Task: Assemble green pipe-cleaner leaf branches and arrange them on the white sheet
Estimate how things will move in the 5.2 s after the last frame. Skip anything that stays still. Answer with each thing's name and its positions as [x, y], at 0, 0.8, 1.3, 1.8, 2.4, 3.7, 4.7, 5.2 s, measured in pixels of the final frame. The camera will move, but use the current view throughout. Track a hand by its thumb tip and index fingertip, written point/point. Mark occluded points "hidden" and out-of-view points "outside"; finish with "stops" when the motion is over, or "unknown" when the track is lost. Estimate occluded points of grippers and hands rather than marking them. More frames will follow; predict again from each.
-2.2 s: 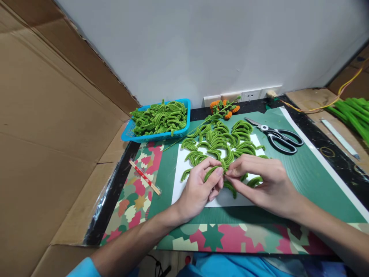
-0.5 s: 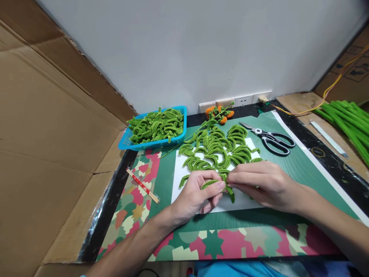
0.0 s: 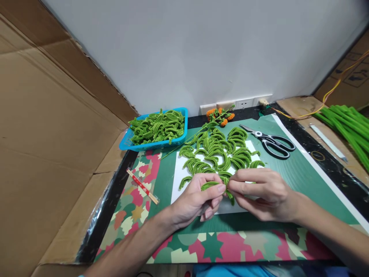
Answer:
left hand: [228, 187]/[220, 192] [229, 185]/[220, 190] [226, 180]/[221, 184] [228, 182]/[224, 184] [223, 178]/[218, 179] [228, 190]/[220, 190] [225, 187]/[221, 186] [224, 186]/[221, 187]
right hand: [237, 192]/[232, 201] [229, 189]/[228, 194] [233, 182]/[221, 169] [233, 186]/[219, 176] [224, 186]/[213, 171] [235, 196]/[226, 193] [225, 193]/[233, 197] [231, 187]/[243, 206]

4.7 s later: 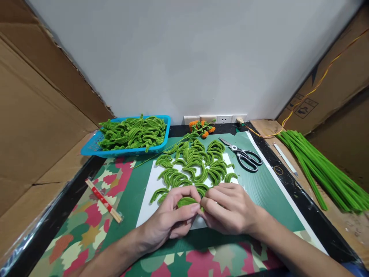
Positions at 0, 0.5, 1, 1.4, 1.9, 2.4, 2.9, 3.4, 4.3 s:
left hand: [199, 204]/[196, 203] [198, 203]/[196, 204] [197, 203]/[199, 205] [196, 202]/[197, 203] [200, 196]/[198, 196] [201, 204]/[199, 206] [200, 201]/[199, 203] [203, 203]/[197, 207] [197, 207]/[198, 210]
right hand: [199, 211]/[207, 214] [205, 204]/[215, 225] [196, 195]/[214, 217] [195, 194]/[205, 213] [204, 200]/[202, 196] [205, 196]/[204, 202] [201, 195]/[202, 201] [209, 204]/[200, 204] [196, 203]/[208, 212]

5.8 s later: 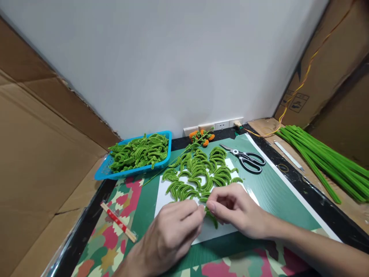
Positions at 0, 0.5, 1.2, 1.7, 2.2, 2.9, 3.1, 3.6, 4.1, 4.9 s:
green pipe-cleaner leaf: [200, 208] [192, 216] [209, 198] [210, 214] [211, 218] [212, 219] [211, 214] [210, 219] [207, 217] [211, 218]
left hand: [201, 215]/[204, 221] [210, 215]/[206, 219] [215, 203]/[216, 219] [220, 221]/[222, 251] [224, 223]/[226, 261] [217, 223]/[225, 262] [216, 220]/[223, 258] [215, 219]/[221, 260] [213, 219]/[224, 253] [214, 224]/[211, 237]
right hand: [205, 208]/[214, 217] [214, 217]/[223, 226] [215, 185]/[224, 200] [214, 203]/[221, 218] [216, 212]/[204, 211] [220, 210]/[202, 205] [220, 207]/[203, 202] [215, 214]/[204, 214] [218, 213]/[204, 207] [224, 216]/[203, 205]

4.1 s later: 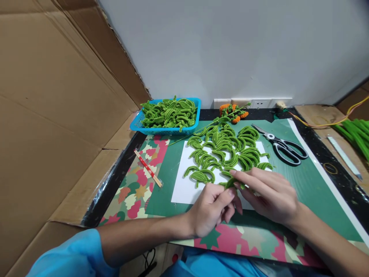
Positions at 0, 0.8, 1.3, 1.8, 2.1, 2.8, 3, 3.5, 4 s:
green pipe-cleaner leaf: [230, 184] [236, 186] [238, 186] [234, 182] [235, 180] [259, 191] [253, 193] [256, 198] [250, 191]
left hand: [238, 187]/[238, 217] [238, 192]/[228, 202] [237, 193]/[223, 207] [236, 187]/[221, 200] [239, 188]/[225, 196] [241, 189]/[232, 202] [241, 190]/[233, 202] [241, 190]/[232, 202] [238, 188]/[229, 201]
right hand: [242, 184]/[232, 174] [250, 188]/[236, 171] [244, 176]/[231, 169] [243, 180]/[230, 178] [248, 178]/[241, 176] [269, 195]/[268, 197] [266, 197]/[263, 196] [264, 200]/[256, 195] [260, 195]/[253, 188]

